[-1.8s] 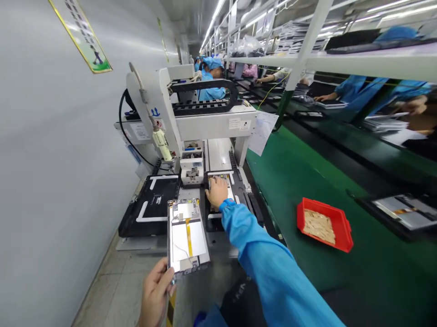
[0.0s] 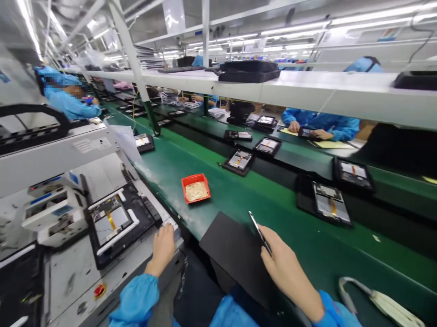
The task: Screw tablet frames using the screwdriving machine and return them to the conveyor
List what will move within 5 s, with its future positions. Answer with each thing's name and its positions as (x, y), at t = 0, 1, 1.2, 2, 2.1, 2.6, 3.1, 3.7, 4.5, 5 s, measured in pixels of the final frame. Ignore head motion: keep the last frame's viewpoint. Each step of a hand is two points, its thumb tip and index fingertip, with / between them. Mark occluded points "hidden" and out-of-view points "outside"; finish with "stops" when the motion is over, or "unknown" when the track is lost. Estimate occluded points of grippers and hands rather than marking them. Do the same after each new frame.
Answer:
open-backed tablet with yellow ribbon cable: (259, 232) (245, 213) (243, 210) (260, 170) stops
open-backed tablet with yellow ribbon cable: (240, 160) (245, 161) (248, 155) (289, 194) (285, 217) (245, 245) stops
right hand: (266, 246)/(254, 224) (247, 171)/(245, 164) (250, 160)/(247, 154) (331, 217)/(318, 200) (323, 242)/(311, 224) (262, 284)/(249, 272) (240, 267)/(241, 273) (234, 266)/(233, 273) (229, 264)/(231, 273) (246, 263)/(248, 268)

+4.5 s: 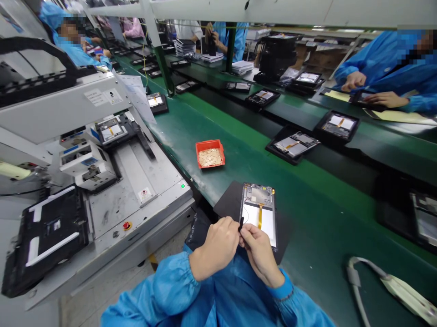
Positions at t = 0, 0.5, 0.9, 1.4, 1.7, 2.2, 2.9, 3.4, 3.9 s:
open-backed tablet with yellow ribbon cable: (111, 130) (111, 130) (111, 130) (111, 130) (111, 130) (111, 130) (111, 130) (129, 167) (147, 148)
open-backed tablet with yellow ribbon cable: (259, 215) (259, 215) (259, 215) (259, 215) (259, 215) (259, 215) (191, 214) (95, 237) (114, 181)
left hand: (237, 230)/(238, 235) (210, 170)/(212, 172) (213, 158)/(212, 159) (224, 212)/(234, 212) (245, 255)/(256, 247) (231, 241)/(237, 236) (169, 238)/(177, 241) (82, 265)/(97, 261) (107, 196)/(114, 201)
right hand: (240, 227)/(241, 235) (258, 230)/(259, 234) (277, 254)/(271, 252) (266, 252)/(259, 246) (271, 256)/(260, 247) (288, 256)/(275, 240) (227, 198)/(222, 193) (113, 175)/(110, 165) (143, 142)/(139, 134)

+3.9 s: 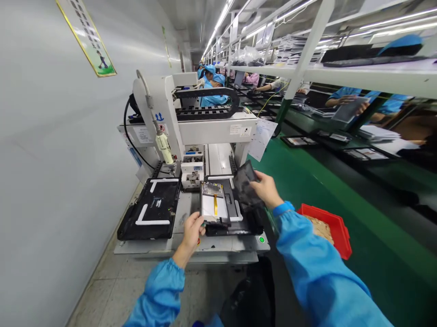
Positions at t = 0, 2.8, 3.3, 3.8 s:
open-backed tablet with yellow ribbon cable: (246, 184) hidden hidden outside
black foam tray: (358, 52) outside hidden hidden
black foam tray: (358, 62) outside hidden hidden

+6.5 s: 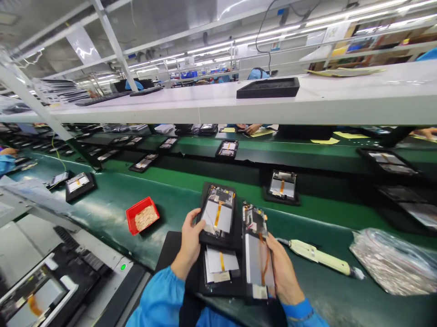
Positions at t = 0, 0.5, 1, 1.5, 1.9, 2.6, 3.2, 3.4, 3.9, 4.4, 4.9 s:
open-backed tablet with yellow ribbon cable: (218, 211) (217, 183) (215, 184) (210, 179) (205, 173) (231, 168) (129, 179) stops
open-backed tablet with yellow ribbon cable: (258, 252) (252, 245) (247, 238) (254, 241) (254, 241) (254, 241) (254, 241) (252, 241) (250, 228) (201, 240) (167, 248)
black foam tray: (220, 218) (218, 187) (216, 187) (217, 186) (233, 164) (130, 180) stops
left hand: (206, 221)/(201, 211) (207, 187)/(205, 182) (210, 189)/(204, 184) unknown

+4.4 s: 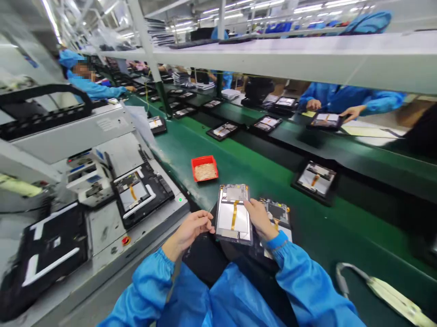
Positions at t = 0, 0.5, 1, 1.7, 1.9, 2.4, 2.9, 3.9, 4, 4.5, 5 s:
open-backed tablet with yellow ribbon cable: (272, 219) (226, 207) stops
left hand: (211, 217)/(212, 218) (209, 209)/(212, 209) (206, 209)/(209, 211) (211, 216)/(217, 219) (212, 216)/(215, 221) (217, 210)/(220, 215) (213, 197)/(213, 201) (210, 227)/(219, 225) (216, 240)/(226, 234) (214, 237)/(223, 231) (214, 227)/(212, 225)

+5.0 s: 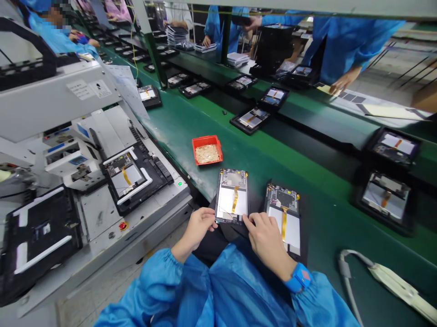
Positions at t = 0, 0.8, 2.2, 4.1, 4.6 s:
open-backed tablet with yellow ribbon cable: (124, 174) (121, 168) (239, 163) hidden hidden
open-backed tablet with yellow ribbon cable: (231, 196) (84, 243) (119, 174) hidden hidden
left hand: (219, 217)/(215, 213) (79, 277)/(94, 269) (159, 201)/(167, 188) unknown
right hand: (250, 226)/(242, 217) (106, 176)/(103, 164) (241, 150)/(245, 133) unknown

